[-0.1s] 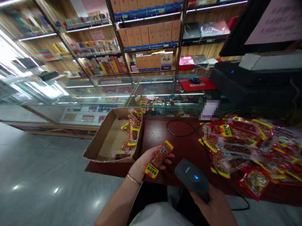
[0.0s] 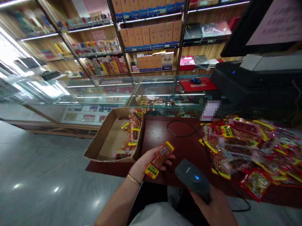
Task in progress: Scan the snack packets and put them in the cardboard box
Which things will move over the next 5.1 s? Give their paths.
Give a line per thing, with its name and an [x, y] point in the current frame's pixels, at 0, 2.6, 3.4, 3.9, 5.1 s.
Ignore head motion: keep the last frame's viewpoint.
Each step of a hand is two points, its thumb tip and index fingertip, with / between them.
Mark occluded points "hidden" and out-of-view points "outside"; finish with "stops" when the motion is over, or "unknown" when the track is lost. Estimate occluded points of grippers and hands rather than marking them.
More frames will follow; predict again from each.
red snack packet with yellow ends: [128, 127] [114, 121] [167, 146] [165, 148] [250, 126]
left hand: [162, 146]/[172, 152] [115, 123]/[116, 121] [166, 156]/[164, 146] [162, 153]/[166, 149] [251, 128]/[256, 123]

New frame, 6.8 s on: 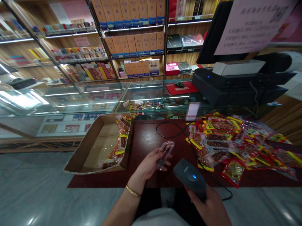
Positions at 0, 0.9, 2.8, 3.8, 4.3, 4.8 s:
dark gray barcode scanner: [190, 176] [182, 182] [181, 179] [186, 178] [189, 176] [187, 178]
clear-wrapped brown snack stick: [165, 154] [158, 154] hidden hidden hidden hidden
red snack packet with yellow ends: [124, 126] [124, 126] [124, 126] hidden hidden [161, 154]
left hand: [167, 153]/[167, 151] [159, 151]/[160, 151] unknown
right hand: [188, 187]/[188, 187] [184, 193]/[179, 183] [179, 192]/[179, 186] [186, 190]/[185, 184] [188, 187]/[186, 182] [187, 189]/[185, 184]

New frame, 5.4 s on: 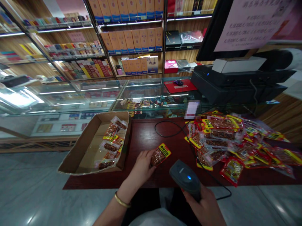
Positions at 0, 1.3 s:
dark gray barcode scanner: [185, 178] [187, 185]
red snack packet with yellow ends: [160, 155] [152, 152]
left hand: [153, 167]/[157, 151] [150, 149]/[158, 151]
right hand: [185, 189]/[183, 184] [188, 197]/[185, 191]

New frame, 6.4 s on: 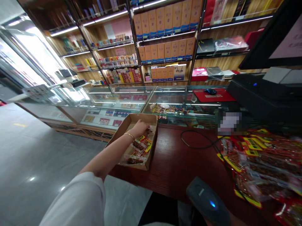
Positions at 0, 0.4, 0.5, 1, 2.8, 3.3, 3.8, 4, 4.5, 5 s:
dark gray barcode scanner: hidden hidden [216, 196] [219, 196] [226, 200] [208, 195] [219, 199] [218, 198] [212, 207] [221, 206]
clear-wrapped brown snack stick: [148, 130] [170, 147] [178, 156] [181, 164] hidden hidden hidden hidden hidden hidden
clear-wrapped brown snack stick: hidden [146, 130] [146, 130] [146, 130] hidden hidden [150, 132] [175, 154] [178, 160] [192, 158]
left hand: [152, 129]/[152, 125] [169, 149]/[171, 140] [179, 165]/[182, 152] [176, 169]/[183, 162] [163, 125]/[162, 121] unknown

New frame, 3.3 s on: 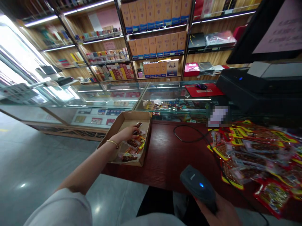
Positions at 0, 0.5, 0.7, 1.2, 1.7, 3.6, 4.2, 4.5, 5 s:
dark gray barcode scanner: [198, 185] [207, 188] [206, 187] [200, 196] [208, 193] [200, 187] [208, 193] [203, 189] [209, 185]
clear-wrapped brown snack stick: hidden [142, 130] [166, 150] [170, 155] [182, 153] hidden hidden hidden hidden
clear-wrapped brown snack stick: [137, 126] [137, 126] [137, 126] [137, 126] [137, 126] hidden [139, 123] [171, 148] [177, 160]
right hand: [197, 197]/[195, 188] [206, 199]/[204, 192] [205, 199]/[202, 192] [203, 209]/[198, 201] [213, 207]/[205, 197] [202, 200]/[198, 191] [206, 206]/[205, 204] [203, 201]/[201, 195] [208, 197]/[207, 199]

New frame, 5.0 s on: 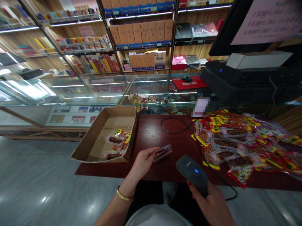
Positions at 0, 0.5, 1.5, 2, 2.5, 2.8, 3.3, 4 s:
dark gray barcode scanner: [192, 172] [205, 174] [229, 187] [209, 180] [192, 175] [191, 177] [196, 178] [214, 181]
clear-wrapped brown snack stick: [161, 153] [174, 150] [230, 127] hidden hidden hidden hidden hidden
clear-wrapped brown snack stick: [115, 139] [115, 139] [115, 139] [114, 136] [113, 133] [158, 154] [159, 156] [176, 153]
left hand: [156, 154]/[162, 149] [165, 149]/[170, 147] [219, 138]/[225, 126] unknown
right hand: [190, 183]/[190, 185] [203, 183]/[203, 189] [222, 195]/[221, 201] unknown

